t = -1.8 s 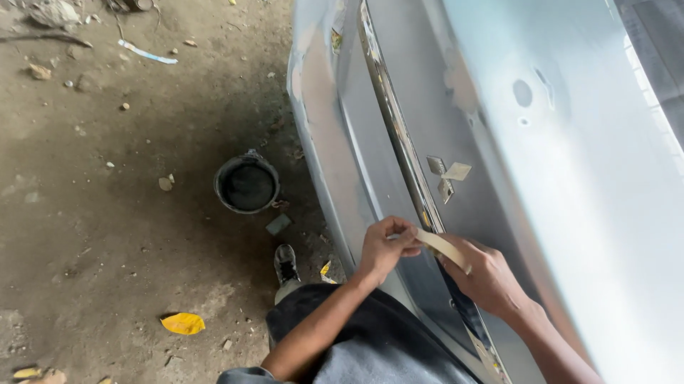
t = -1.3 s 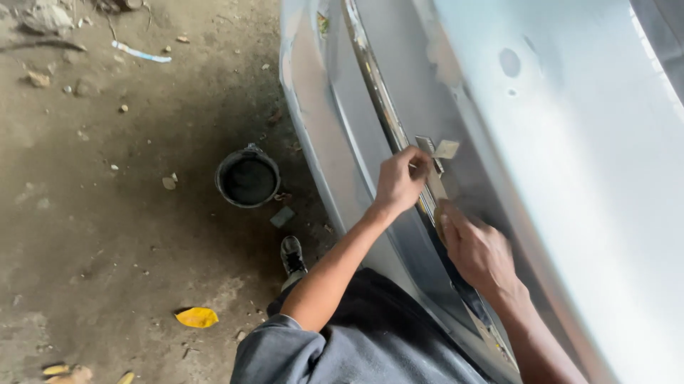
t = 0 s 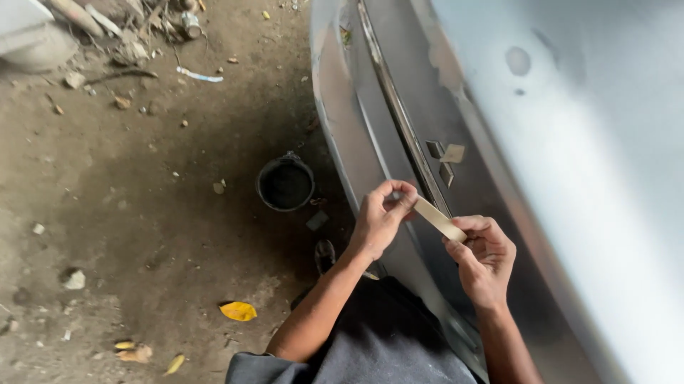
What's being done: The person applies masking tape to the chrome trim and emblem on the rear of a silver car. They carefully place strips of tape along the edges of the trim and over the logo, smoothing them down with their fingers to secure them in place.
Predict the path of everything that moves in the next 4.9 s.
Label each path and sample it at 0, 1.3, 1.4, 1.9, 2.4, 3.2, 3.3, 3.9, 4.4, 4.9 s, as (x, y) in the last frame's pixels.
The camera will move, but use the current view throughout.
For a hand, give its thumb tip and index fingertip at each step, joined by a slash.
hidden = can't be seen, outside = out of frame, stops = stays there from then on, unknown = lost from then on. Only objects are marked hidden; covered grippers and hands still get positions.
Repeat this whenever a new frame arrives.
roll of beige masking tape: (449, 228) (409, 259) (410, 262) (405, 261) (400, 264) (448, 237) (448, 236) (466, 227) (478, 225) (470, 224)
left hand: (412, 191)/(415, 193) (444, 161)/(437, 136) (446, 159)/(433, 131) (453, 152)/(443, 133) (458, 157)/(440, 135) (442, 224)/(443, 214) (443, 226)/(443, 220) (437, 171)/(437, 169) (437, 164)/(436, 163) (432, 168)/(431, 169)
right hand: (449, 240)/(454, 224) (418, 250)/(414, 249) (415, 254)/(412, 252) (408, 256)/(406, 256) (403, 263)/(402, 261) (454, 241)/(455, 213) (452, 239)/(455, 212) (471, 237)/(476, 213) (473, 239)/(480, 215) (470, 242)/(478, 217)

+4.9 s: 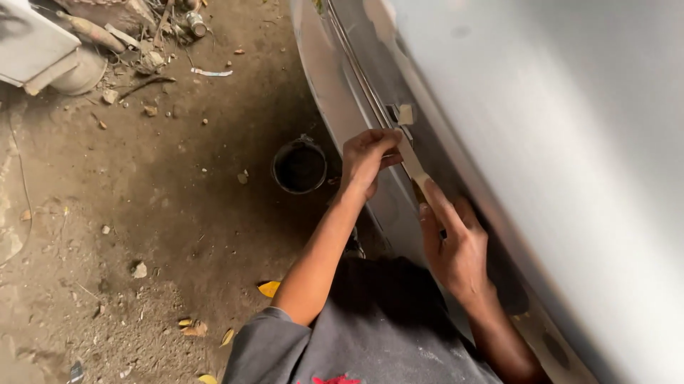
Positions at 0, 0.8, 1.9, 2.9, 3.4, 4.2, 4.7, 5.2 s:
roll of beige masking tape: (422, 190) (423, 186) (421, 186) (404, 179) (398, 183) (401, 190) (397, 192) (390, 189)
left hand: (395, 134)/(398, 135) (399, 127)/(397, 130) (405, 135)/(397, 125) (406, 146)/(394, 128) (402, 149)/(392, 129) (407, 150)/(393, 126) (401, 134)/(394, 127) (393, 128)/(382, 127)
right hand: (426, 210)/(428, 182) (423, 207)/(427, 179) (422, 200)/(425, 174) (407, 186)/(408, 163) (402, 196)/(408, 170) stops

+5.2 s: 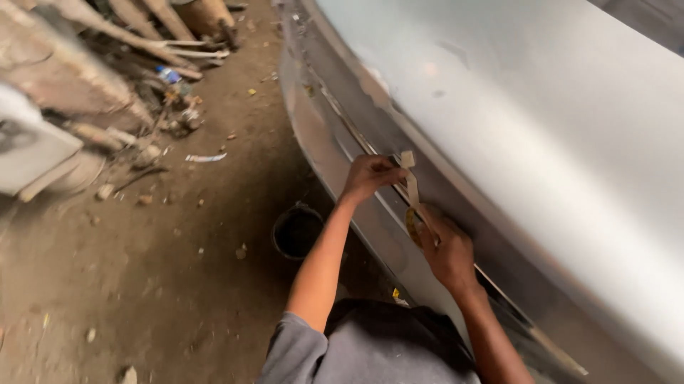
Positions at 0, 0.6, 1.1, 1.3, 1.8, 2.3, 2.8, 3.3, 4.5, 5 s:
roll of beige masking tape: (414, 225) (408, 220) (405, 213) (404, 213) (389, 211) (396, 218) (392, 228) (390, 232) (375, 207) (385, 180)
left hand: (403, 173)/(393, 175) (386, 184)/(408, 173) (390, 177)/(412, 170) (387, 179)/(408, 167) (389, 193)/(391, 185) (406, 193)/(409, 189) (404, 193)/(406, 189) (407, 190)/(404, 189) (389, 72)/(394, 61) (398, 75)/(411, 67)
right hand: (423, 227)/(424, 204) (419, 222)/(425, 205) (413, 207)/(414, 191) (413, 207)/(412, 190) (401, 213)/(408, 188) (410, 220)/(410, 194) (407, 215)/(410, 191) (404, 216)/(410, 194) (385, 203)/(398, 195) (380, 193)/(402, 188)

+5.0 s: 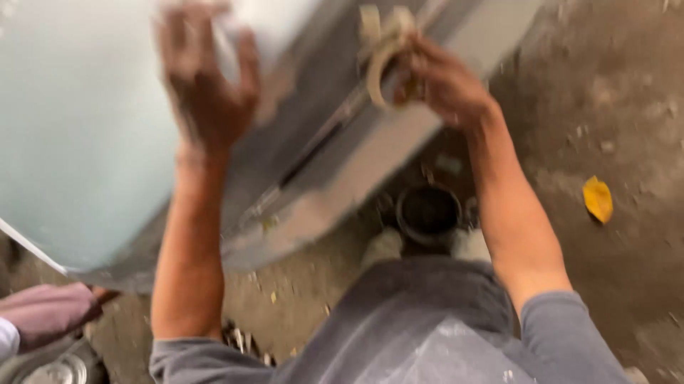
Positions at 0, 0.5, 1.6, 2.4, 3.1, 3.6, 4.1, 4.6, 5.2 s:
roll of beige masking tape: (391, 73) (376, 88) (366, 90) (339, 121) (337, 122) (333, 111) (328, 112) (334, 105) (309, 95)
right hand: (415, 72)/(398, 45) (394, 76)/(383, 59) (395, 81)/(383, 61) (358, 85)/(339, 63) (360, 82)/(336, 58) (358, 71)/(334, 40) (345, 74)/(325, 50) (358, 95)/(343, 55) (320, 113)/(296, 106)

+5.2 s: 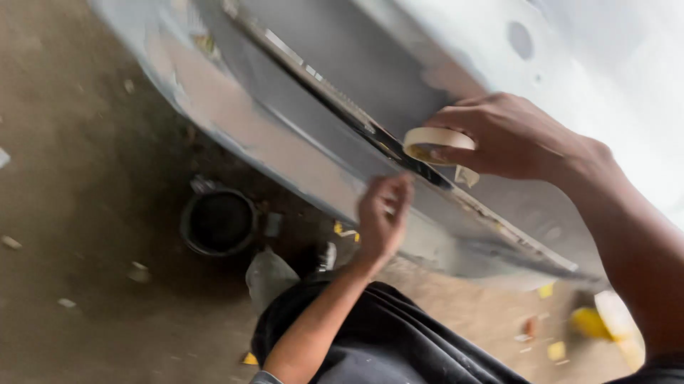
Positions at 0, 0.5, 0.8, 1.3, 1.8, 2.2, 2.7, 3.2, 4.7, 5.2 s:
roll of beige masking tape: (438, 146) (468, 145) (442, 147) (458, 137) (483, 123) (494, 128) (498, 157) (541, 169) (563, 175) (607, 231)
left hand: (412, 188)/(411, 176) (457, 197)/(450, 170) (462, 191)/(456, 168) (473, 188)/(467, 163) (470, 188)/(459, 165) (470, 190)/(458, 167) (483, 166)/(471, 150) (508, 202)/(484, 195) (462, 180)/(458, 160) (470, 168)/(465, 161)
right hand: (428, 159)/(420, 129) (485, 150)/(482, 120) (453, 153)/(447, 120) (475, 142)/(469, 107) (499, 132)/(493, 88) (495, 140)/(511, 101) (504, 170)/(488, 125) (483, 158)/(483, 138) (556, 159)/(548, 146) (619, 215)/(618, 202)

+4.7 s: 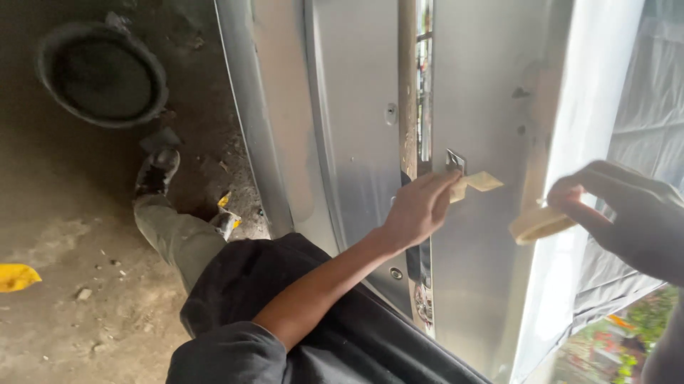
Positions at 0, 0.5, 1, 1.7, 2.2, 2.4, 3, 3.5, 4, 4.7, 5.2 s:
roll of beige masking tape: (547, 221) (520, 295) (514, 290) (518, 264) (504, 282) (573, 273) (587, 238) (583, 235) (590, 247) (580, 236) (587, 247)
left hand: (448, 194)/(460, 174) (461, 189)/(458, 182) (457, 185)/(450, 178) (514, 271)/(492, 256) (507, 322)/(500, 306) (500, 303)/(504, 275) (452, 198)/(449, 188) (437, 202)/(428, 175) (492, 246)/(446, 193) (452, 195)/(476, 163) (465, 188)/(482, 153)
right hand: (555, 203)/(549, 193) (536, 285)/(537, 276) (534, 273)/(525, 266) (529, 263)/(533, 255) (533, 288)/(524, 266) (563, 302)/(541, 280) (567, 241)/(554, 241) (564, 239)/(550, 241) (571, 248)/(560, 244) (560, 241)/(550, 240) (554, 254)/(554, 242)

